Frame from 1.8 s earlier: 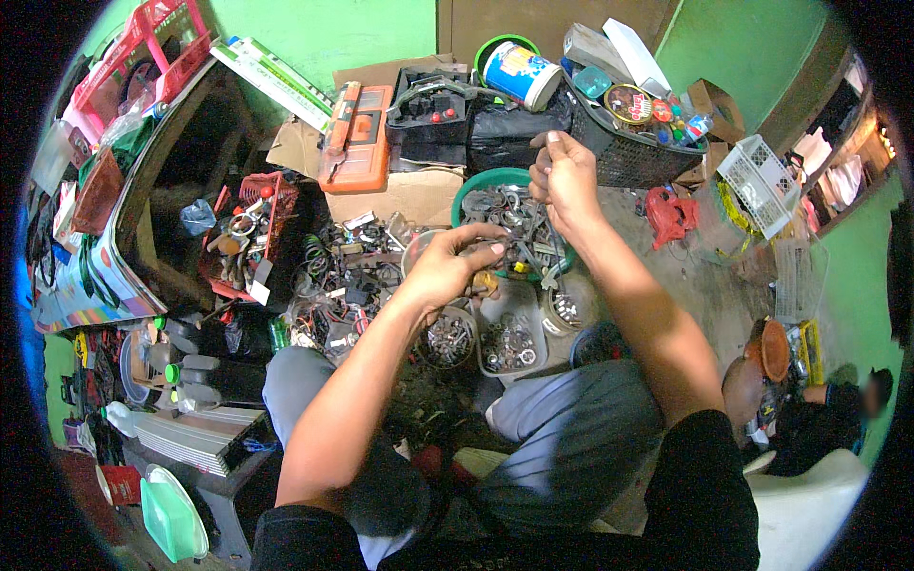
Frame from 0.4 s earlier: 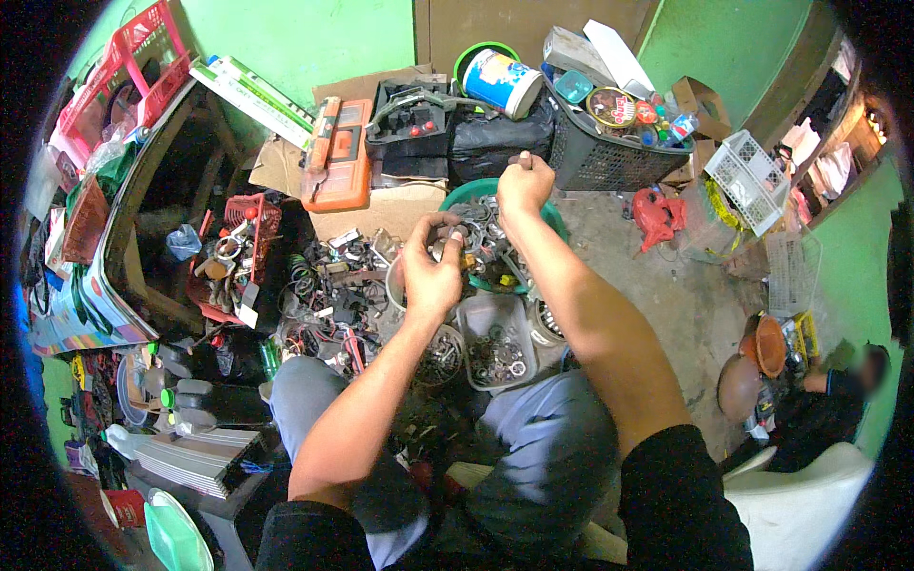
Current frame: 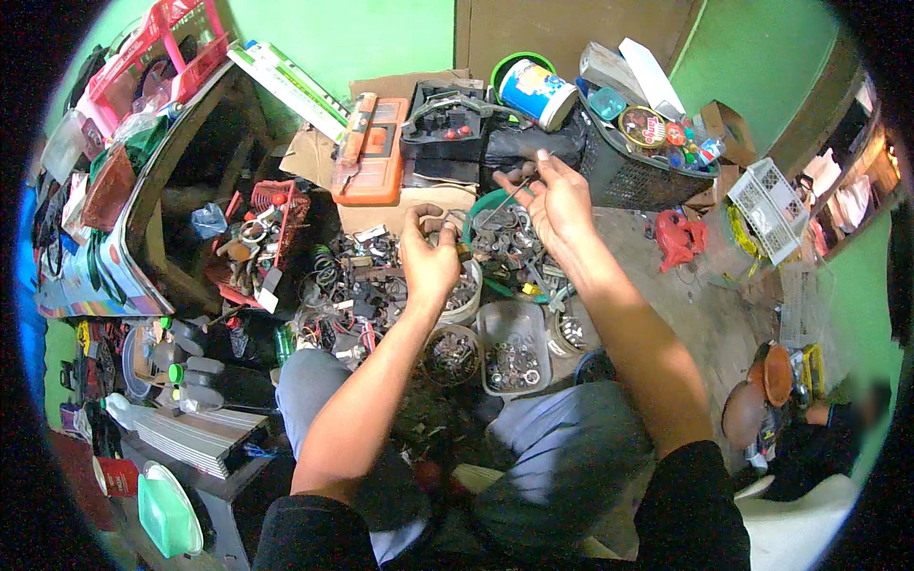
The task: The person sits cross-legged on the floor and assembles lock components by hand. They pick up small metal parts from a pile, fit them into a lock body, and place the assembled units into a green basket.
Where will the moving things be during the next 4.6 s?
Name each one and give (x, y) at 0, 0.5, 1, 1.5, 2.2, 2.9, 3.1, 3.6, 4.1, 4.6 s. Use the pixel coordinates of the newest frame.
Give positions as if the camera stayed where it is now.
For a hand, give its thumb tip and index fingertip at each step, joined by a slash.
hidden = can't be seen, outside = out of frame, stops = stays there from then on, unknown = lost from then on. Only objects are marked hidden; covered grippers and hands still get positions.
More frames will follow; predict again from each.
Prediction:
metal lock body with yellow piece: (441, 228) (439, 231) (454, 245) (460, 259) (465, 260) (426, 253) (405, 251) (422, 235) (487, 236) (486, 289)
thin metal hand tool: (507, 198) (485, 196) (490, 209) (528, 202) (562, 232) hidden hidden hidden hidden hidden
left hand: (450, 227)/(439, 215) (451, 234)/(433, 221) (475, 245)/(453, 216) (469, 260)/(459, 241) (463, 267)/(453, 250) (445, 253)/(420, 229) (428, 246)/(406, 227) (448, 229)/(440, 227) (509, 236)/(504, 235) (479, 264)/(492, 262)
right hand: (541, 150)/(522, 153) (499, 150)/(488, 155) (541, 132)/(507, 163) (562, 152)/(541, 173) (549, 230)/(554, 221) (436, 245)/(446, 253) (432, 236)/(437, 241) (458, 213)/(461, 224) (537, 208)/(534, 222) (531, 340)/(534, 344)

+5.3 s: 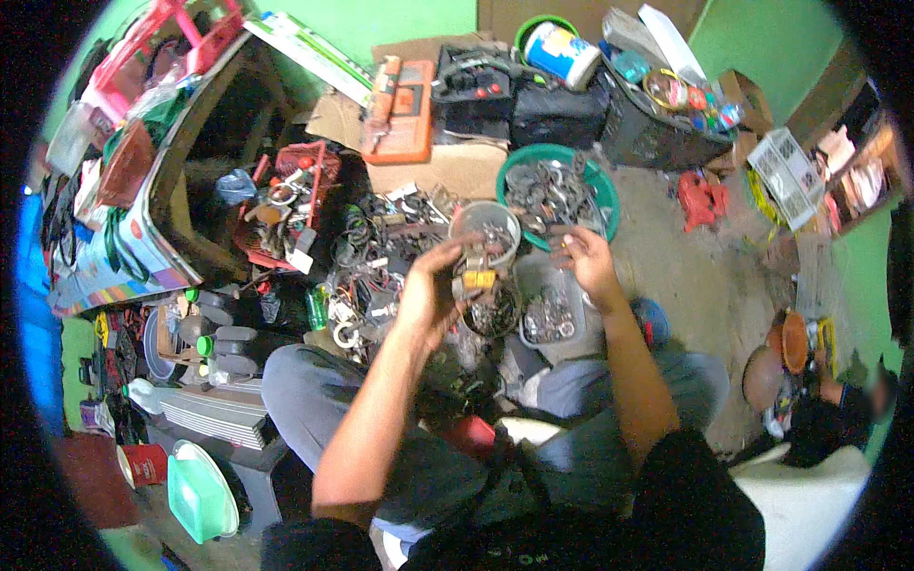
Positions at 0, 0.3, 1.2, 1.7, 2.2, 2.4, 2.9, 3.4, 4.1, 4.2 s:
metal lock body with yellow piece: (478, 276) (457, 308) (487, 303) (486, 301) (459, 315) (455, 316) (463, 320) (454, 323) (432, 312) (432, 311)
left hand: (459, 248)/(484, 236) (426, 291)/(452, 264) (470, 280)/(474, 259) (469, 270)/(482, 261) (436, 287)/(455, 280) (430, 292)/(452, 280) (444, 290)/(458, 279) (436, 296)/(454, 285) (411, 286)/(426, 287) (411, 286)/(427, 288)
right hand: (566, 242)/(555, 236) (508, 276)/(495, 270) (491, 289)/(499, 281) (496, 285)/(499, 284) (477, 300)/(469, 297) (474, 304)/(466, 300) (462, 304)/(472, 326) (466, 307)/(465, 325) (494, 303)/(500, 306) (494, 307)/(501, 307)

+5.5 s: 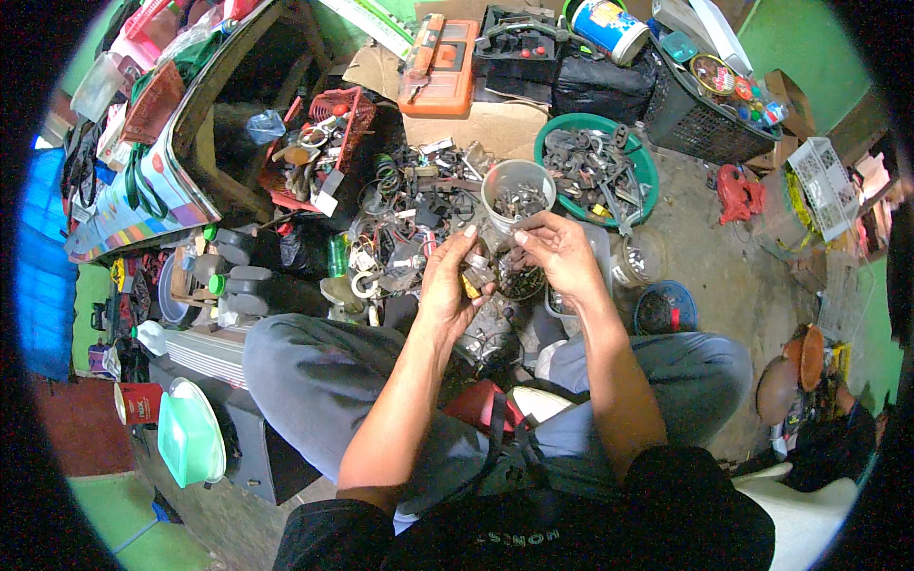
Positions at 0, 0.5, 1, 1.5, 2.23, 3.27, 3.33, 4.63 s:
metal lock body with yellow piece: (474, 277) (468, 262) (481, 261) (471, 266) (474, 262) (514, 233) (515, 229) (410, 200)
left hand: (465, 227)/(474, 246) (453, 235)/(463, 234) (474, 235)/(473, 227) (457, 233)/(466, 246) (463, 235)/(472, 247) (496, 212)/(508, 211) (502, 213)/(513, 208) (366, 187)/(425, 181)
right hand: (517, 236)/(514, 232) (526, 257)/(534, 242) (498, 259)/(504, 236) (473, 272)/(486, 265) (489, 257)/(493, 267) (600, 208)/(598, 209) (600, 204)/(599, 205) (479, 178)/(470, 162)

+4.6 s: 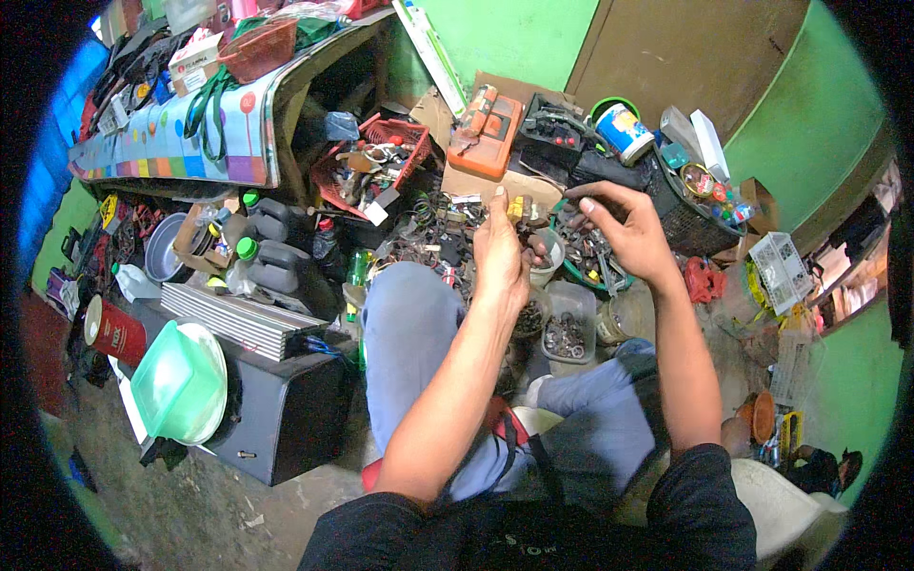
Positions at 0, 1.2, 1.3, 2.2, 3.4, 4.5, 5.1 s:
metal lock body with yellow piece: (520, 211) (520, 159) (519, 155) (562, 171) (561, 181) (568, 201) (576, 204)
left hand: (497, 191)/(529, 204) (518, 142)/(522, 164) (508, 142)/(523, 160) (555, 155)/(561, 178) (550, 166)/(564, 184) (568, 188)/(567, 203) (571, 179)/(585, 203)
right hand: (583, 204)/(573, 196) (532, 158)/(534, 141) (527, 166)/(537, 142) (571, 178)/(568, 168) (561, 233)/(565, 231) (584, 204)/(580, 192) (602, 199)/(592, 194)

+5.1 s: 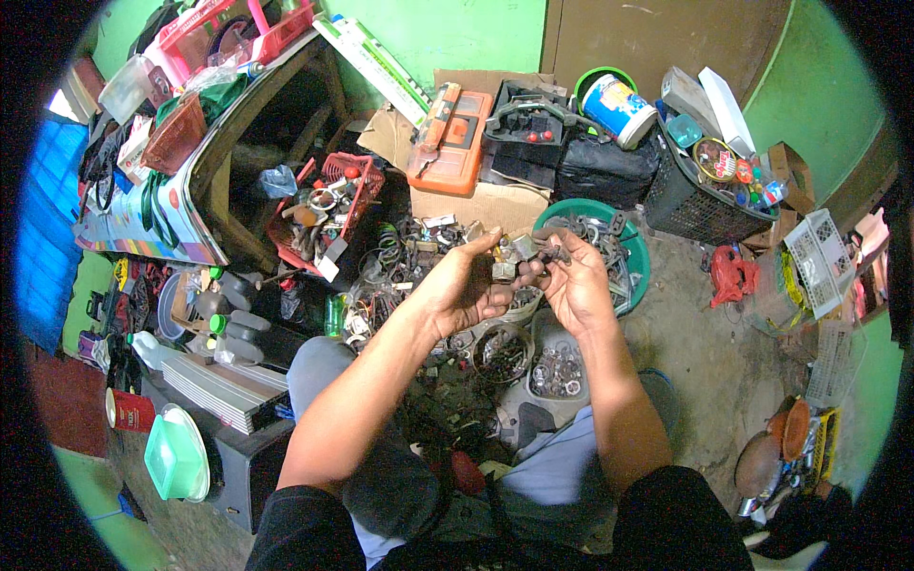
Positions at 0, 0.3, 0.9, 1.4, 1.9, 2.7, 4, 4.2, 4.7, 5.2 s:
metal lock body with yellow piece: (513, 256) (512, 255) (524, 260) (532, 263) (475, 239) (479, 262) (461, 249) (486, 257) (504, 258) (505, 257)
left hand: (497, 225)/(524, 254) (501, 230)/(526, 262) (508, 236)/(530, 259) (519, 240)/(535, 265) (470, 233)/(482, 252) (470, 241)/(483, 275) (448, 226)/(444, 252) (475, 239)/(469, 257) (474, 225)/(491, 240) (497, 253)/(490, 249)
right hand: (554, 238)/(539, 233) (552, 237)/(540, 233) (545, 252)/(532, 244) (554, 234)/(541, 239) (560, 272)/(563, 268) (494, 285)/(505, 258) (534, 312)/(536, 295) (517, 283)/(525, 249) (510, 278)/(512, 244) (508, 275)/(514, 242)

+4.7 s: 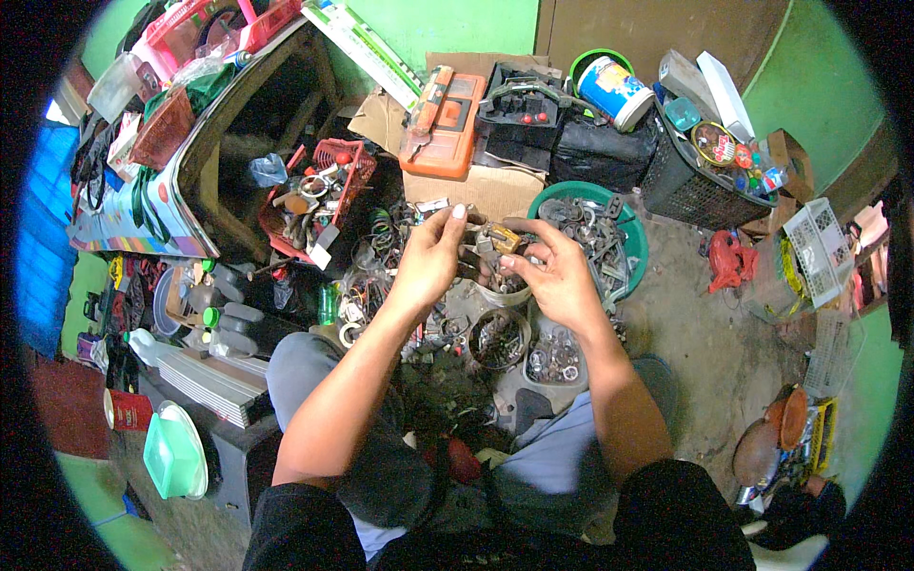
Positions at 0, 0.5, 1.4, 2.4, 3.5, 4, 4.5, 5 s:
metal lock body with yellow piece: (498, 241) (500, 240) (517, 244) (627, 228) (462, 364) (459, 346) (456, 356) (452, 376)
left hand: (467, 208)/(485, 223) (492, 236)/(485, 232) (499, 228)/(505, 234) (492, 322)/(486, 311) (442, 374)/(436, 374) (426, 375)/(424, 378) (428, 372)/(425, 373) (443, 372)/(440, 371)
right hand: (506, 262)/(507, 226) (503, 258)/(509, 225) (540, 225)/(518, 238) (644, 217)/(626, 219) (462, 352)/(464, 360) (473, 335)/(466, 345) (455, 353)/(460, 357) (453, 382)/(457, 372)

